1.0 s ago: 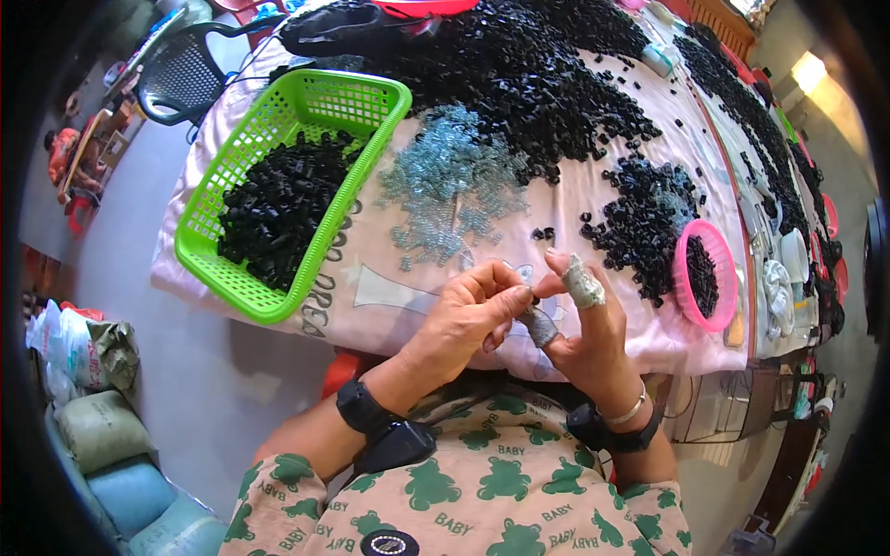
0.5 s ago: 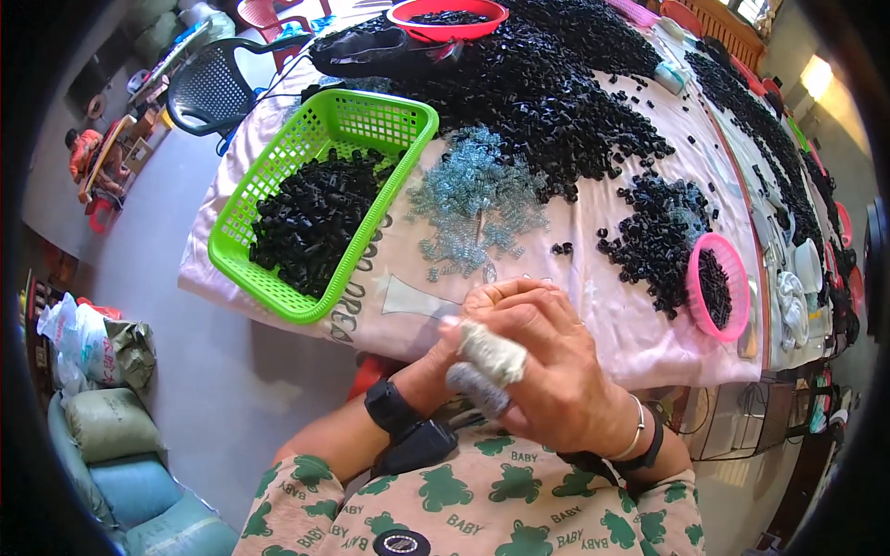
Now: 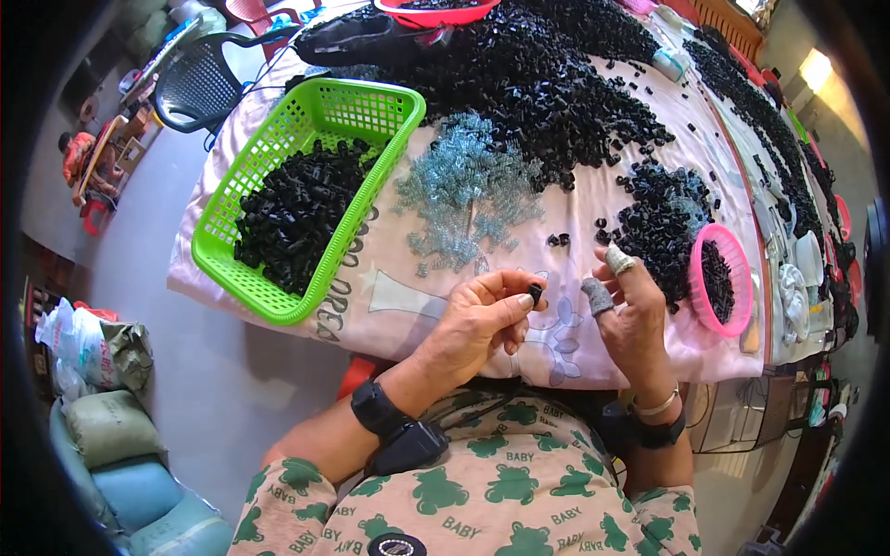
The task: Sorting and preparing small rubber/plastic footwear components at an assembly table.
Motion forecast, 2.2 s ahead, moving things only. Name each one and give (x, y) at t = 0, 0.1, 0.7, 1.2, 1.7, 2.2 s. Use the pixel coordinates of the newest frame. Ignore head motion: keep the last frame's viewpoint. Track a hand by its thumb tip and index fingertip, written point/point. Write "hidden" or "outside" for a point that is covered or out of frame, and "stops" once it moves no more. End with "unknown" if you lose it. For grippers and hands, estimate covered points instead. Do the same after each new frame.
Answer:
small black plastic cap: (534, 292) (539, 292) (561, 355) (551, 412) (546, 412) (555, 377)
small black plastic cap: (563, 239) (563, 239) (563, 239) (569, 268) stops
left hand: (528, 300)/(538, 283) (528, 300)/(539, 284) (553, 358)/(564, 349) (541, 413)/(554, 408) (536, 415)/(548, 414) (547, 383)/(557, 381)
right hand: (590, 286)/(595, 254) (587, 292)/(591, 261) (598, 257)/(580, 226) (585, 267)/(570, 246) (541, 316)/(528, 287) (595, 312)/(588, 289)

